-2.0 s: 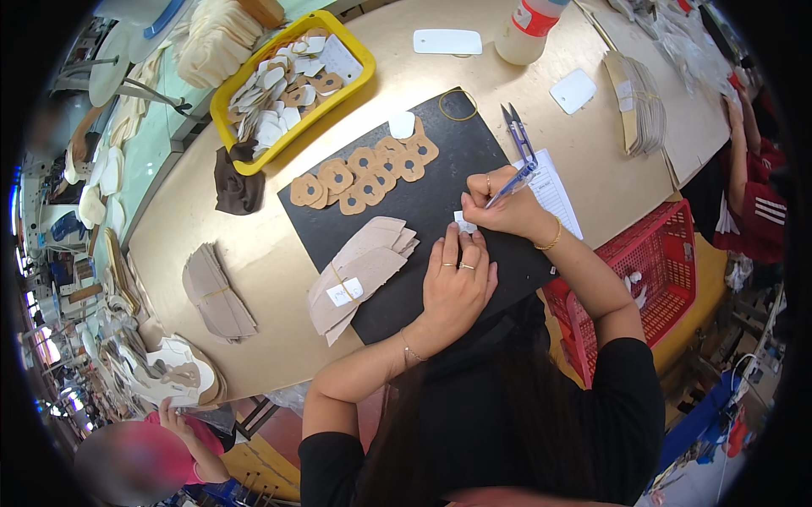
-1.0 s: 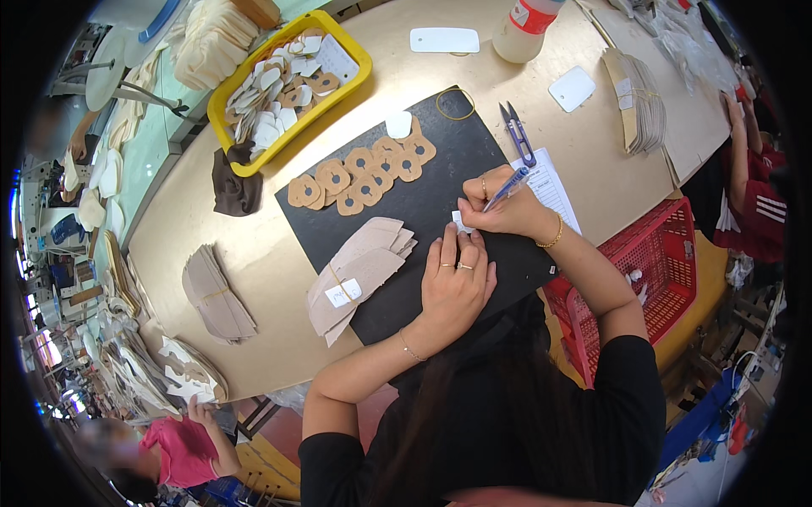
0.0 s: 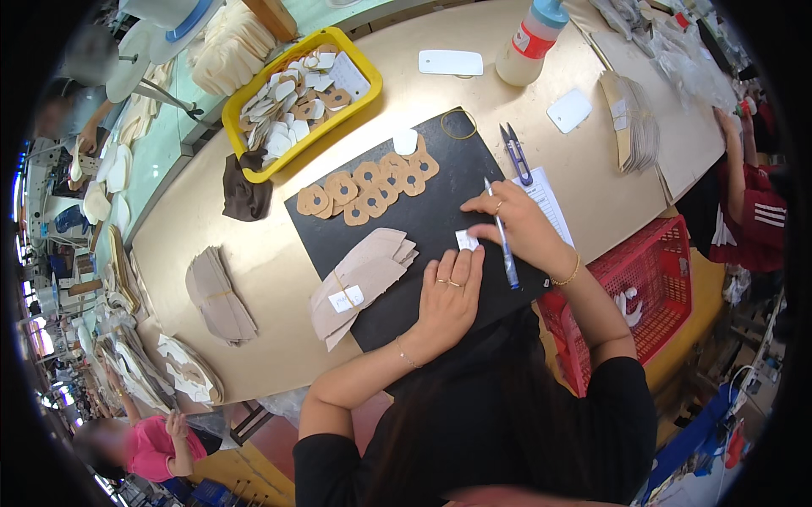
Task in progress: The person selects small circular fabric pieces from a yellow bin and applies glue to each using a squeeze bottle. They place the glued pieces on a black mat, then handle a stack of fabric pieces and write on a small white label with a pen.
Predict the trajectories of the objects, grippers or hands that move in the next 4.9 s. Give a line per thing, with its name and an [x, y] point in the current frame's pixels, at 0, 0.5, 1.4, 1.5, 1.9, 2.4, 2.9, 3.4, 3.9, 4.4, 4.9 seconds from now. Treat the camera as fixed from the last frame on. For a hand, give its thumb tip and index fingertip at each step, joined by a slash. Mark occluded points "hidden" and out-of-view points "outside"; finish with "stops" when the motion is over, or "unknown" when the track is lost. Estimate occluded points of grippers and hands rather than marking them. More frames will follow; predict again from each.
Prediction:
blue ballpoint pen: [501, 233] [492, 248] [512, 161] [514, 158] [551, 192] [537, 228] [513, 218] [511, 221] [518, 213] [516, 218] [521, 206]
small white label: [466, 240] [467, 243] [495, 134] [499, 127] stops
small white label: hidden hidden [469, 252] [468, 249] [474, 246] [477, 237] [474, 238] [473, 240] [476, 238] stops
left hand: [473, 282]/[478, 249] [462, 282]/[489, 260] [468, 264]/[464, 237] [468, 263]/[460, 241] [479, 267]/[465, 244] [486, 285]/[480, 252] stops
right hand: [474, 235]/[468, 207] [476, 247]/[476, 235] [499, 143]/[507, 126] [502, 138]/[512, 121] [519, 156]/[508, 153] [492, 216]/[513, 226] [472, 215]/[494, 224] [472, 219]/[494, 228] [475, 213]/[495, 221] [476, 216]/[498, 225] [476, 207]/[498, 214]

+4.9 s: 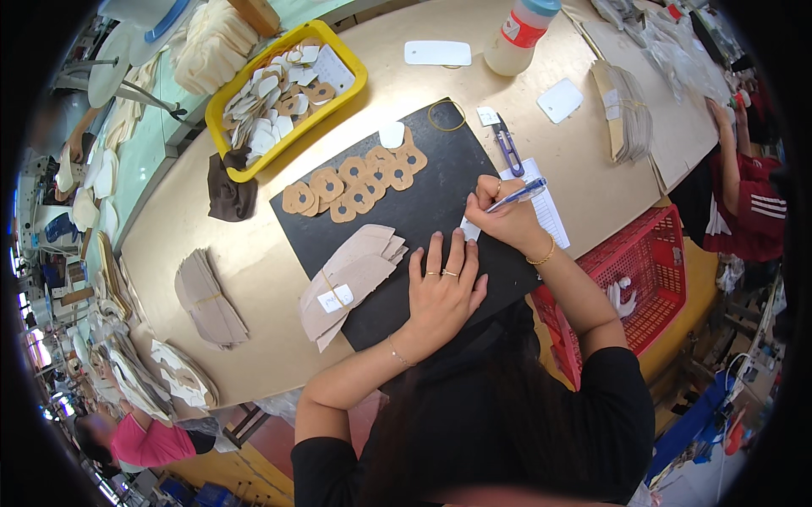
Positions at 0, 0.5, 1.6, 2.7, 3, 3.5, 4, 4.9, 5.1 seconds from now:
blue ballpoint pen: [513, 198] [510, 198] [516, 199] [512, 209] [514, 198] [512, 198] [514, 197] [488, 233] [491, 233]
right hand: [466, 200]/[489, 207] [467, 200]/[489, 206] [462, 212]/[496, 214] [469, 214]/[491, 216] [471, 203]/[496, 211] [470, 202]/[495, 211] [471, 200]/[497, 208] [472, 230]/[477, 207] [472, 225]/[479, 208]

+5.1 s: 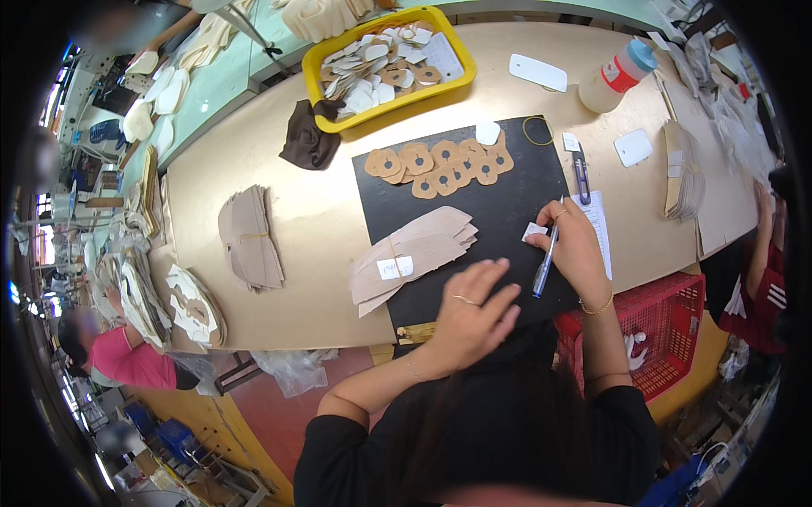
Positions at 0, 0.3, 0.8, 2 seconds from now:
blue ballpoint pen: [549, 248] [586, 202] [575, 217] [534, 264]
small white label: [534, 232] [564, 175] [567, 133] [567, 133]
white handwritten bundle label: [395, 267] [395, 267] [401, 266] [490, 253]
left hand: [507, 308]/[509, 283] [400, 271]/[387, 247] [405, 278]/[397, 256] [490, 279]/[485, 261]
right hand: [534, 236]/[545, 222] [568, 167]/[577, 167] [551, 170]/[550, 153] [502, 241]/[503, 226]

